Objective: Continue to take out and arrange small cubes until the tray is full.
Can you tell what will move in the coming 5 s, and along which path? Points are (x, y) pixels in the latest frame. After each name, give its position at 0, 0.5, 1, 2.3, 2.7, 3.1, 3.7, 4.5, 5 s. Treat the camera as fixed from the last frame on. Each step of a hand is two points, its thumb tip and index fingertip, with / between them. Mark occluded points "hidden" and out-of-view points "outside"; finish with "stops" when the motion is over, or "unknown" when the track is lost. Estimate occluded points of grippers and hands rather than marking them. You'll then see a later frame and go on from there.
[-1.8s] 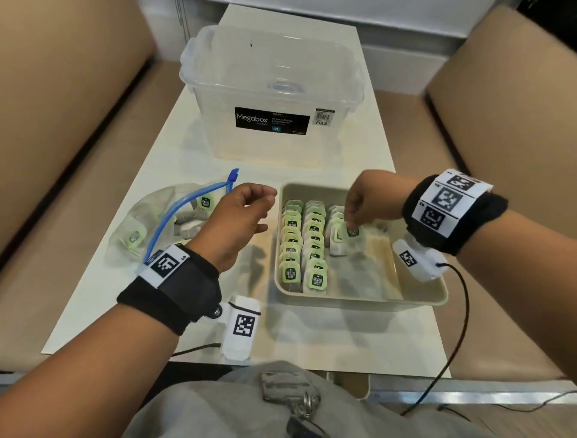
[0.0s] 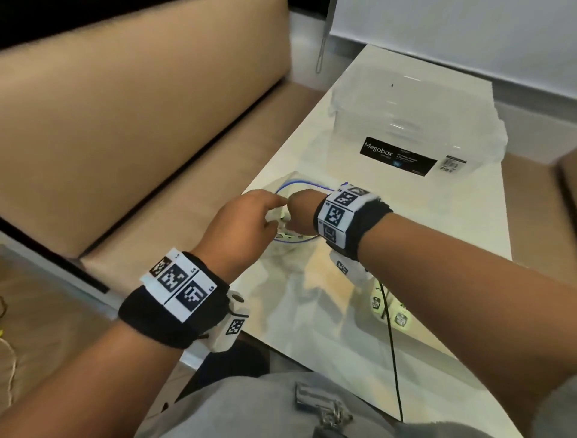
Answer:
small bunch of green-tagged tea bags: hidden hidden hidden (403, 224) (406, 233) (400, 245) (400, 236) (401, 230) (398, 239)
tea bag with green tag: hidden hidden hidden hidden hidden hidden (463, 233) (464, 251) (432, 309)
left hand: (271, 220)/(286, 197) (264, 222)/(284, 200) (262, 222)/(280, 198) (410, 194)/(424, 206) (404, 209)/(418, 215) (403, 225)/(416, 227) (408, 238)/(405, 208) (404, 243)/(415, 239) (389, 239)/(411, 240)

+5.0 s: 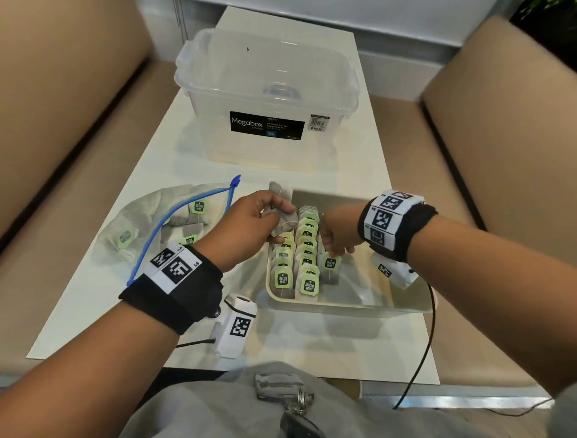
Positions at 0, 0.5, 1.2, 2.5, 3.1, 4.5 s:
small bunch of green-tagged tea bags: (281, 212) (291, 219) (287, 213) (288, 221) (286, 208) (331, 281)
tea bag with green tag: hidden hidden (311, 202) (330, 273) (330, 277) hidden
left hand: (274, 214)/(292, 210) (289, 215)/(298, 196) (297, 196)/(297, 199) (291, 213)/(294, 202) (283, 204)/(277, 193) (277, 222)/(270, 221)
right hand: (335, 248)/(334, 251) (307, 181)/(307, 180) (314, 215)/(317, 202) (338, 254)/(339, 255) (289, 215)/(294, 193) (330, 266)/(341, 262)

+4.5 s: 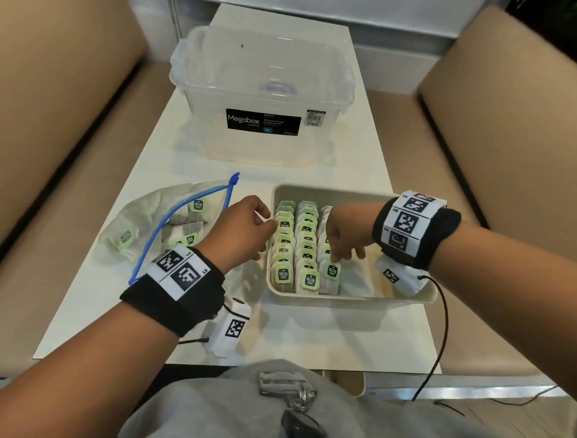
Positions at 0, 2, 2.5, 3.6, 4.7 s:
clear zip bag with blue seal: (160, 222) (132, 212) (129, 212) (174, 212) (174, 212)
bunch of green-tagged tea bags: hidden hidden hidden (216, 166) (276, 188)
left hand: (276, 218)/(269, 217) (104, 241)/(123, 190) (103, 240)/(114, 188) (163, 128)/(201, 139) (294, 177)/(302, 181)
right hand: (329, 260)/(340, 256) (151, 235)/(140, 221) (147, 229)/(148, 213) (220, 176)/(226, 160) (317, 179)/(323, 165)

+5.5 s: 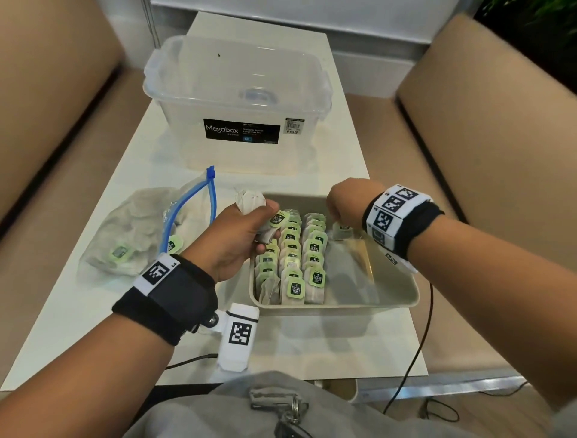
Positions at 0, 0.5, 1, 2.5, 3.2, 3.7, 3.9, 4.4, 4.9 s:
bunch of green-tagged tea bags: (258, 210) (256, 210) (251, 207) (257, 196) (271, 201) (268, 201) (266, 202) (266, 202) (261, 196)
tea bag with green tag: (342, 230) (340, 230) (330, 224) (335, 221) (335, 221) hidden hidden hidden hidden
tea bag with green tag: hidden hidden (270, 217) (295, 194) (311, 201) (340, 217) (339, 232) (334, 231) (336, 227)
left hand: (278, 203)/(277, 207) (277, 203)/(277, 207) (270, 198)/(272, 202) (283, 197)/(286, 200) (300, 213)/(298, 205) (296, 212)/(292, 211) (291, 212)/(290, 213) (283, 212)/(289, 210) (273, 212)/(281, 189)
right hand: (346, 213)/(341, 216) (343, 207)/(343, 213) (322, 213)/(331, 210) (314, 179)/(308, 179) (315, 195)/(318, 185) (341, 214)/(341, 206) (340, 221)/(341, 220) (343, 206)/(344, 213) (296, 192)/(305, 195)

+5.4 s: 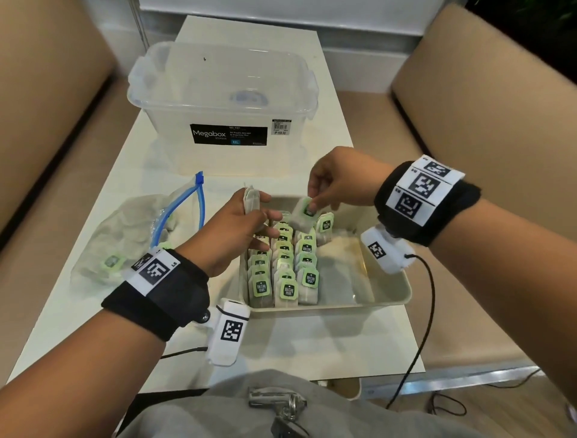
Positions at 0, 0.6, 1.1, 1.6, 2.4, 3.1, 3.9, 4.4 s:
bunch of green-tagged tea bags: (252, 200) (262, 207) (261, 205) (262, 202) (255, 210) (260, 214) (258, 214) (325, 244)
tea bag with green tag: (304, 214) (326, 234) (324, 234) (324, 234) hidden hidden hidden hidden
tea bag with green tag: hidden hidden hidden (274, 202) (331, 239) (325, 243) (321, 242) hidden
left hand: (263, 213)/(270, 199) (270, 218)/(271, 208) (277, 213)/(275, 204) (253, 187)/(267, 195) (250, 198)/(255, 215) (255, 201)/(262, 214) (253, 200)/(266, 211) (246, 218)/(239, 213)
right hand: (308, 210)/(313, 200) (335, 217)/(332, 221) (305, 200)/(309, 199) (281, 200)/(280, 172) (331, 234)/(329, 232) (330, 227)/(336, 224) (270, 201)/(262, 193) (327, 242)/(327, 230)

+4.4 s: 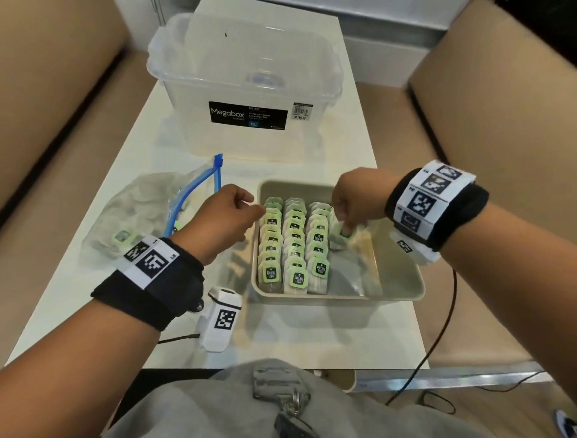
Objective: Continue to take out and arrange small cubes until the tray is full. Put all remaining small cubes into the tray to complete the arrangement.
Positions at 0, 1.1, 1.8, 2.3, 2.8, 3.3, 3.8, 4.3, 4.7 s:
clear zip bag with blue seal: (146, 213) (146, 213) (141, 219) (137, 217) (147, 217) (141, 205) (159, 207) stops
small bunch of green-tagged tea bags: hidden hidden hidden hidden (148, 210) (175, 198) (233, 182) (324, 214) (341, 206)
left hand: (262, 202)/(255, 197) (262, 220)/(256, 202) (86, 242)/(78, 230) (128, 250)/(100, 231) (120, 234)/(106, 237) (97, 240)/(98, 242) (92, 228)/(81, 218) (329, 157)/(335, 178) (350, 222)/(350, 202)
right hand: (341, 233)/(342, 220) (331, 215)/(339, 207) (176, 215)/(162, 213) (156, 230)/(134, 198) (146, 216)/(153, 208) (166, 189)/(165, 189) (235, 179)/(235, 173) (327, 211)/(319, 204) (352, 208)/(352, 190)

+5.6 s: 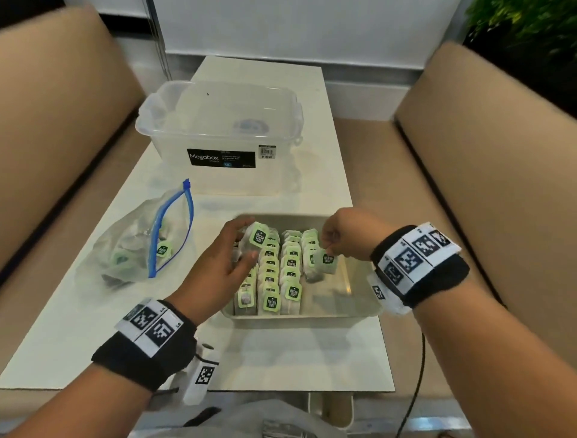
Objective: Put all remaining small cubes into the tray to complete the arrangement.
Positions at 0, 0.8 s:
tea bag with green tag: (325, 261) (321, 273)
right hand: (331, 248)/(325, 248) (330, 267)/(321, 256)

